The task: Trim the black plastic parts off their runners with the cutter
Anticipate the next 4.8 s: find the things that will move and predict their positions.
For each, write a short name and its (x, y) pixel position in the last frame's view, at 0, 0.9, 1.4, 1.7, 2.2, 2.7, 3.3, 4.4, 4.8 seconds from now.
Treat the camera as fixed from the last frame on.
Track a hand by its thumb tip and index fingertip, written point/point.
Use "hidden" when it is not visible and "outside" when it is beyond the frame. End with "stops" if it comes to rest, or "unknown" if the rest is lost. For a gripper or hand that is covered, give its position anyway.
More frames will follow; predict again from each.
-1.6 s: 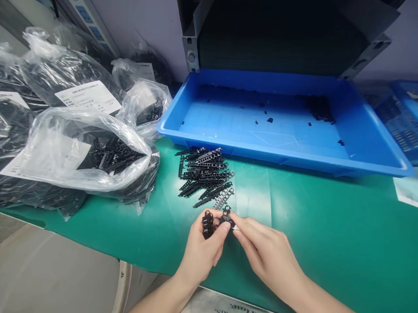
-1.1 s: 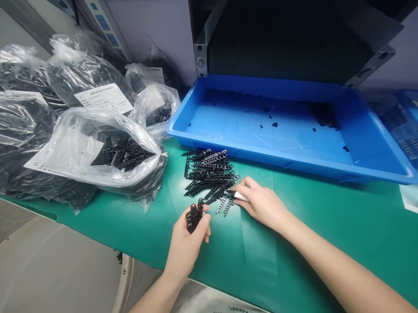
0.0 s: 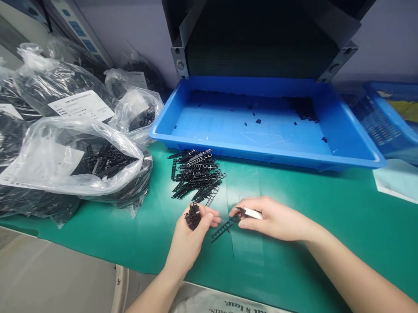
white-handled cutter: (251, 213) (240, 226) (237, 232) (237, 232) (233, 228) (249, 208) (240, 226) (235, 231) (235, 231)
bunch of black plastic parts: (193, 217) (205, 223) (205, 224) (205, 225) (204, 222) (210, 227) (209, 219) (208, 222) (209, 223)
black plastic ladder strip: (225, 228) (227, 220) (227, 222) (227, 222) (217, 216) hidden hidden hidden hidden
black plastic ladder strip: (212, 197) (212, 197) (212, 197) (212, 197) (212, 197) (228, 209) (227, 216) (224, 219) (225, 219)
left hand: (211, 212)/(207, 220) (229, 224)/(226, 228) (230, 227)/(225, 228) (228, 226)/(225, 227) (215, 218)/(211, 219) (213, 225)/(211, 227) (227, 222)/(222, 222) stops
right hand: (237, 220)/(230, 219) (243, 231)/(228, 213) (241, 235)/(226, 219) (241, 235)/(226, 218) (236, 232)/(224, 216) (235, 208)/(233, 205) (240, 229)/(226, 211) (237, 234)/(224, 219) (238, 233)/(223, 218)

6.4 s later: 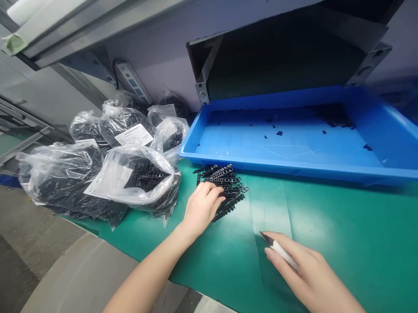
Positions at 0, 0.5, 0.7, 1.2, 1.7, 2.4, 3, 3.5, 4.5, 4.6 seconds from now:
white-handled cutter: (281, 251) (293, 247) (294, 246) (274, 253) (273, 257) (287, 254) (298, 249) (304, 245) (333, 259) (330, 259)
black plastic ladder strip: hidden (253, 249) (263, 261) (262, 243) (261, 245) hidden hidden hidden (266, 254) (261, 249)
left hand: (223, 196)/(223, 192) (256, 237)/(255, 245) (267, 248)/(270, 258) (266, 245)/(264, 244) (263, 248)/(258, 246) (206, 172)/(206, 172) (233, 180)/(235, 182) (253, 186)/(255, 183) (293, 267)/(289, 260) (291, 266)/(288, 257)
right hand: (270, 248)/(259, 239) (273, 241)/(263, 226) (273, 239)/(271, 252) (276, 258)/(257, 233) (278, 261)/(259, 237) (281, 253)/(269, 235) (292, 246)/(278, 231) (295, 241)/(282, 228) (304, 250)/(292, 253) (305, 248)/(291, 250)

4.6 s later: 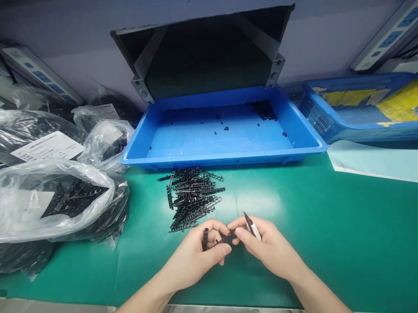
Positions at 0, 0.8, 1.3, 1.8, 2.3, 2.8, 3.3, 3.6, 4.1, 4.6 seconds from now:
white-handled cutter: (253, 229) (225, 243) (224, 240) (230, 240) (217, 239) (218, 242) (216, 239) (231, 218) (234, 245) (234, 248)
black plastic ladder strip: (205, 239) (192, 244) hidden hidden hidden hidden hidden hidden hidden hidden
black plastic ladder strip: (228, 239) (215, 234) (202, 227) hidden hidden hidden hidden hidden hidden hidden
bunch of black plastic parts: hidden hidden (194, 242) (175, 220) (184, 238) (189, 244) (189, 244) (185, 236) (192, 239) (192, 242)
black plastic ladder strip: hidden hidden hidden hidden (204, 223) (209, 232) (206, 231) hidden hidden hidden
black plastic ladder strip: hidden hidden hidden hidden hidden (218, 214) (218, 214) (221, 212) (210, 236) (210, 238)
left hand: (228, 245)/(227, 238) (215, 236)/(213, 232) (201, 229)/(200, 228) (178, 218)/(178, 216) (199, 233)/(199, 225) (205, 237)/(206, 231) (204, 233)/(203, 236) (197, 228)/(198, 229) (213, 234)/(215, 228) (213, 237)/(214, 229)
right hand: (236, 226)/(230, 231) (228, 245)/(217, 226) (227, 242)/(214, 225) (223, 241)/(215, 226) (219, 239)/(206, 224) (221, 245)/(208, 228) (220, 241)/(211, 224) (224, 222)/(231, 223) (217, 250)/(221, 263) (213, 249)/(225, 274)

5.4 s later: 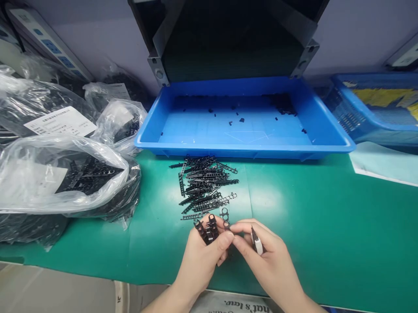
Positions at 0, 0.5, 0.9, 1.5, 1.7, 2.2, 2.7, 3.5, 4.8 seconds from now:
white-handled cutter: (257, 243) (256, 245) (247, 234) (242, 237) (243, 238) (243, 230) (240, 241) (242, 240) (239, 236)
black plastic ladder strip: (226, 223) (226, 224) (225, 233) (225, 227) (227, 229) (219, 233) (221, 237) (222, 236) (226, 225)
left hand: (231, 228)/(222, 231) (230, 230)/(223, 232) (225, 226)/(226, 232) (225, 231)/(225, 230) (226, 235)/(226, 237) (216, 228)/(222, 232) (219, 232)/(222, 235) (220, 229)/(224, 235) (226, 235)/(225, 232)
right hand: (234, 234)/(231, 236) (235, 234)/(231, 237) (249, 230)/(228, 219) (245, 240)/(224, 222) (248, 238)/(226, 225) (248, 233)/(232, 217) (240, 243)/(221, 235) (242, 237)/(220, 224) (241, 240)/(225, 221)

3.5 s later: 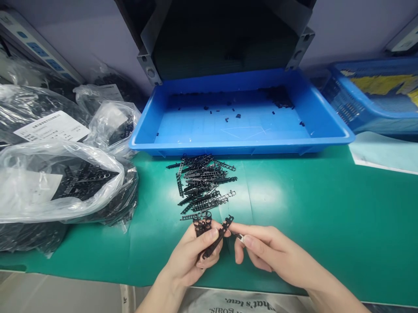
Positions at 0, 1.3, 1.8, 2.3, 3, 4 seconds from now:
white-handled cutter: (241, 238) (238, 234) (235, 235) (233, 231) (246, 219) (248, 222)
bunch of black plastic parts: (202, 227) (204, 236) (204, 236) (203, 235) (185, 225) (203, 229)
black plastic ladder strip: (220, 236) (225, 224) (223, 224) (223, 222) hidden hidden
left hand: (217, 229)/(223, 235) (225, 233)/(224, 231) (223, 232)/(219, 238) (220, 230)/(219, 234) (197, 219)/(198, 226) (226, 231)/(223, 229)
right hand: (240, 236)/(219, 223) (240, 238)/(224, 220) (238, 237)/(224, 223) (238, 233)/(225, 218) (236, 223)/(230, 207) (235, 222)/(226, 209)

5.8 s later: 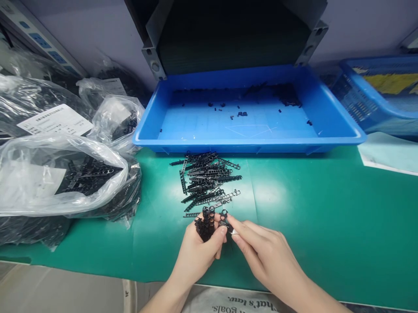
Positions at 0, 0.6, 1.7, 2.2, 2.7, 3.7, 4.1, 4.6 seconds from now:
white-handled cutter: (234, 232) (243, 216) (250, 217) (242, 229) (239, 230) (240, 228) (256, 230) (271, 230)
bunch of black plastic parts: (205, 225) (201, 221) (211, 225) (210, 223) (209, 224) (208, 226) (207, 227) (69, 170)
tangled black plastic strips: (221, 199) (221, 199) (227, 213) (227, 215) (226, 215) (225, 215) (222, 214) (214, 216)
left hand: (226, 224)/(221, 228) (215, 218)/(216, 223) (231, 219)/(227, 223) (228, 222)/(222, 212) (228, 222)/(224, 228) (227, 223)/(223, 229) (229, 223)/(222, 221) (81, 164)/(58, 155)
right hand: (238, 234)/(224, 217) (236, 217)/(231, 200) (247, 219)/(233, 207) (244, 231)/(229, 215) (243, 232)/(228, 216) (243, 231)/(227, 216) (240, 225)/(240, 237) (254, 226)/(256, 237)

